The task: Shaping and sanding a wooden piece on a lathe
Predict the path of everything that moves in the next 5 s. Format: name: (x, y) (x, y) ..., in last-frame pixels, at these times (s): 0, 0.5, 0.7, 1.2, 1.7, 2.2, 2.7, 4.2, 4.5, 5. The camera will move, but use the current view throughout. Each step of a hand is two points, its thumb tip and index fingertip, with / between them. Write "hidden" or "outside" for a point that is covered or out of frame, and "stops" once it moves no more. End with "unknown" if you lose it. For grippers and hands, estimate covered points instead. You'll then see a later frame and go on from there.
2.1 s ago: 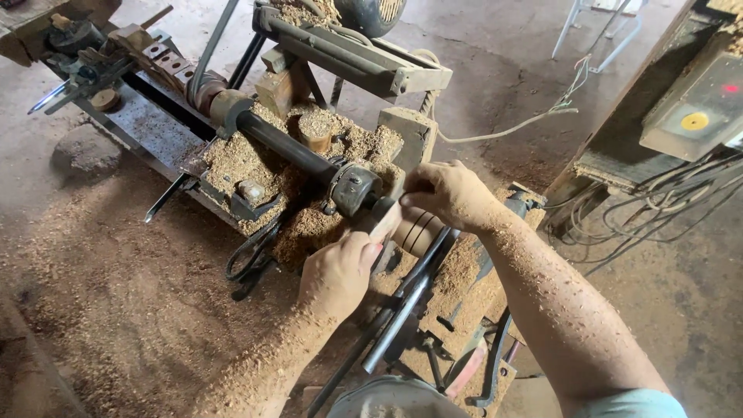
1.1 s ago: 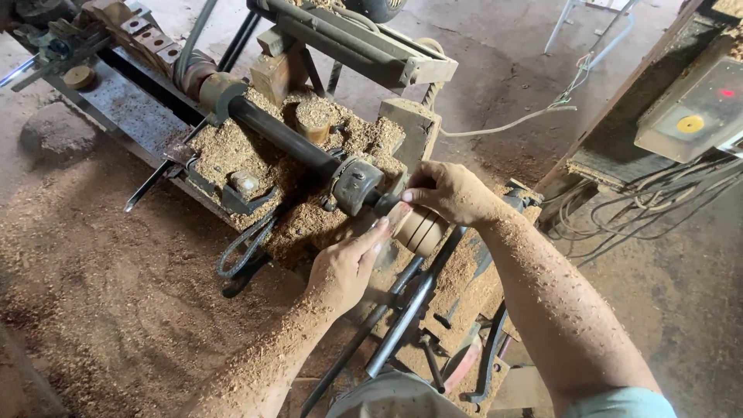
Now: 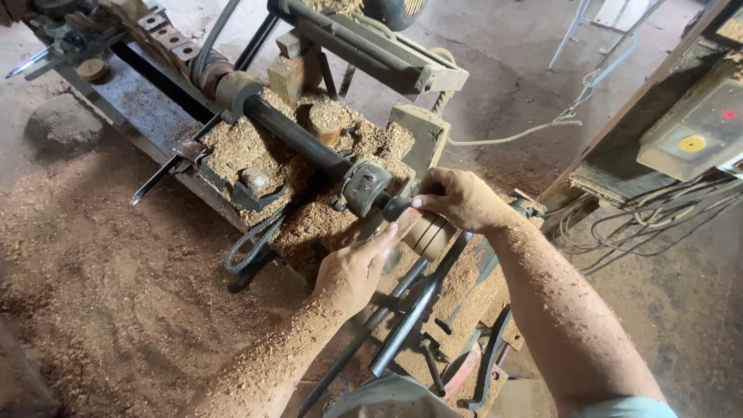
pink sandpaper strip: (405, 222) (406, 228) (423, 230) (433, 228) (448, 238) (434, 229) (419, 230) (395, 229) stops
left hand: (381, 253)/(401, 225) (395, 263)/(407, 229) (407, 275)/(418, 240) (420, 273)/(429, 240) (423, 280)/(443, 252) (422, 275)/(433, 241) (403, 272)/(414, 235) (377, 256)/(380, 252) (381, 258)/(381, 251) (383, 252)/(385, 251)
right hand: (409, 202)/(413, 196) (412, 207)/(417, 198) (422, 210)/(430, 203) (431, 209)/(440, 206) (448, 221)/(454, 216) (432, 210)/(440, 206) (420, 213)/(426, 203) (410, 209)/(409, 195) (410, 204)/(420, 204) (402, 205)/(420, 205)

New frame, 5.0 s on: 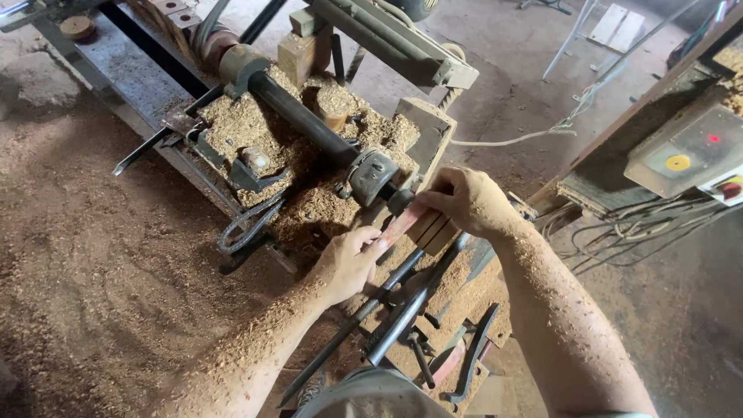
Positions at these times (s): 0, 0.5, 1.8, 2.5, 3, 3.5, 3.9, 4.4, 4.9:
pink sandpaper strip: (398, 225) (396, 222) (408, 214) (418, 210) (433, 218) (445, 224) (447, 228) (435, 218) (462, 235)
left hand: (386, 243)/(386, 242) (384, 245)/(384, 244) (390, 245)/(403, 215) (403, 252)/(417, 214) (412, 252)/(425, 219) (426, 260)/(445, 230) (424, 265)/(445, 233) (419, 257)/(433, 224) (434, 270)/(460, 240)
right hand: (413, 197)/(429, 198) (416, 196)/(428, 193) (413, 203)/(414, 187) (430, 200)/(434, 191) (439, 204)/(449, 204) (448, 207)/(458, 214) (453, 210)/(463, 217) (438, 206)/(447, 206) (464, 220)/(469, 219)

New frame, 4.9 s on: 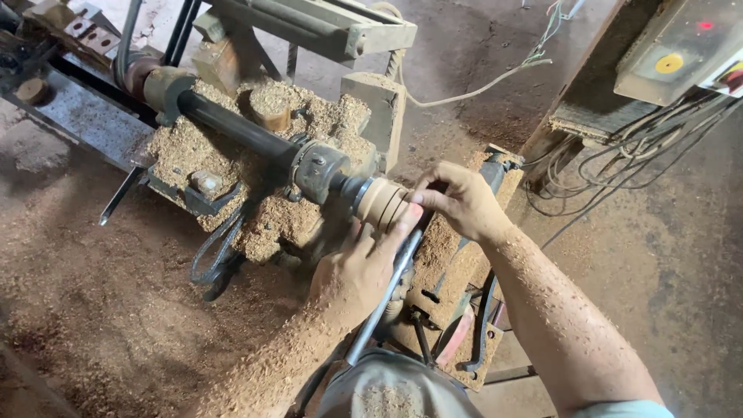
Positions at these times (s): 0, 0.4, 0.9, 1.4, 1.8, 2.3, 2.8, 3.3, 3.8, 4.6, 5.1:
pink sandpaper strip: (411, 211) (419, 216) (384, 262) (278, 329) (227, 361) hidden hidden hidden hidden hidden hidden
pink sandpaper strip with grey-green backing: (455, 334) (455, 334) (455, 334) (455, 334) (455, 334) (455, 334) (455, 334) (455, 334) (455, 334) (457, 322) (479, 320)
left hand: (390, 255)/(408, 218) (388, 272)/(413, 235) (357, 303)/(358, 272) outside/(243, 410) (216, 388)/(223, 368) (294, 272)/(302, 261) (315, 319)/(309, 296) (355, 313)/(346, 278) (339, 325)/(331, 302) (326, 291)/(319, 275) (322, 319)/(313, 293)
right hand: (410, 196)/(417, 192) (423, 207)/(426, 197) (415, 262)/(420, 245) (275, 387)/(300, 381) (296, 346)/(307, 365) (268, 341)/(292, 350) (407, 391)/(406, 378) (462, 372)/(464, 350) (449, 363)/(437, 350) (439, 365)/(450, 350) (493, 349)/(497, 351)

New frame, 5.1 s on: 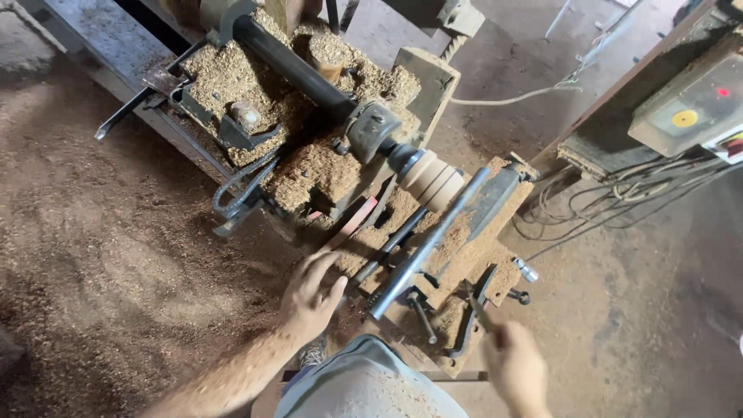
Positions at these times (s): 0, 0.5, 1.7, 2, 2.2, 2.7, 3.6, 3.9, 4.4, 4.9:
pink sandpaper strip with grey-green backing: (481, 313) (554, 403) (442, 187) (446, 176) (438, 182) (422, 177) (439, 186) (424, 182) (431, 183) (447, 187)
left hand: (343, 280)/(339, 253) (555, 413)/(530, 361) (425, 212)/(441, 193) (429, 198)/(447, 178) (426, 210)/(441, 188) (413, 213)/(420, 194) (431, 217)/(440, 186) (422, 217)/(427, 199) (425, 215)/(435, 191) (442, 219)/(458, 185)
right hand: (491, 342)/(494, 344) outside (451, 181)/(461, 171) (450, 181)/(458, 170) (445, 179)/(452, 165) (430, 172)/(442, 165) (447, 178)/(454, 170) (437, 172)/(444, 166) (445, 173)/(450, 168) (456, 182)/(462, 173)

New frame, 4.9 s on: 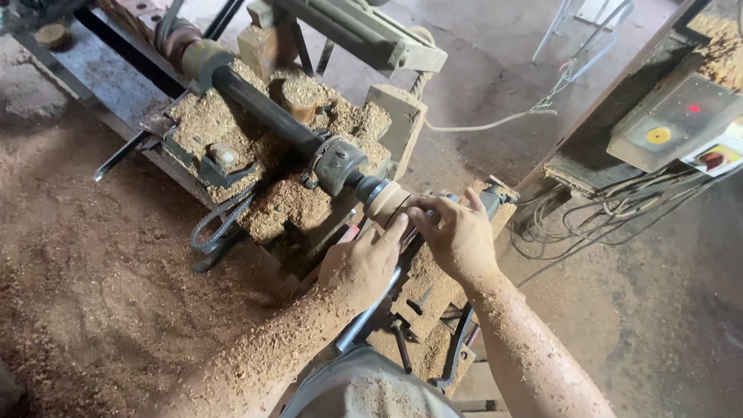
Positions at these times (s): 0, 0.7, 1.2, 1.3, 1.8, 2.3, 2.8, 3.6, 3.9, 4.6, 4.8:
pink sandpaper strip with grey-green backing: (406, 216) (399, 211) (430, 215) (430, 216) (432, 219) (411, 224) (378, 201) (368, 200) (366, 207) stops
left hand: (398, 248)/(410, 215) (391, 241)/(402, 210) (404, 262)/(428, 230) (405, 260)/(432, 229) (405, 258)/(431, 232) (389, 250)/(406, 227) (366, 226)/(379, 200) (353, 228)/(367, 195) (348, 222)/(361, 200) (345, 220)/(359, 199) (342, 219)/(359, 199)
right hand: (410, 212)/(417, 202) (406, 208)/(411, 202) (432, 212)/(434, 195) (431, 210)/(434, 200) (433, 209)/(438, 206) (420, 206)/(430, 196) (389, 190)/(400, 178) (377, 189)/(389, 176) (377, 185)/(385, 175) (372, 182)/(382, 172) (370, 182)/(381, 173)

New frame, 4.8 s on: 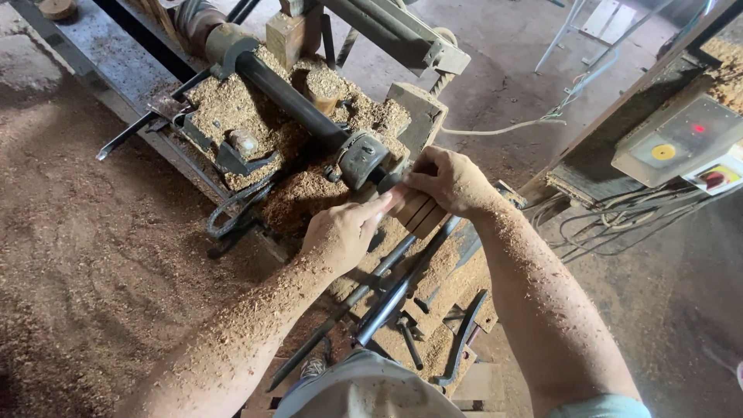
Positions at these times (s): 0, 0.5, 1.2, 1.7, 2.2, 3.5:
pink sandpaper strip with grey-green backing: (395, 199) (419, 206) (444, 216) (425, 209) (462, 270) (435, 347)
left hand: (376, 214)/(393, 194) (410, 236)/(421, 204) (427, 241)/(445, 209) (413, 237)/(424, 205) (455, 291)/(474, 263) (331, 399)/(344, 380)
right hand: (403, 178)/(412, 170) (415, 194)/(426, 191) (443, 204)/(452, 210) (431, 192)/(441, 202) (467, 261)/(472, 251) (434, 372)/(426, 365)

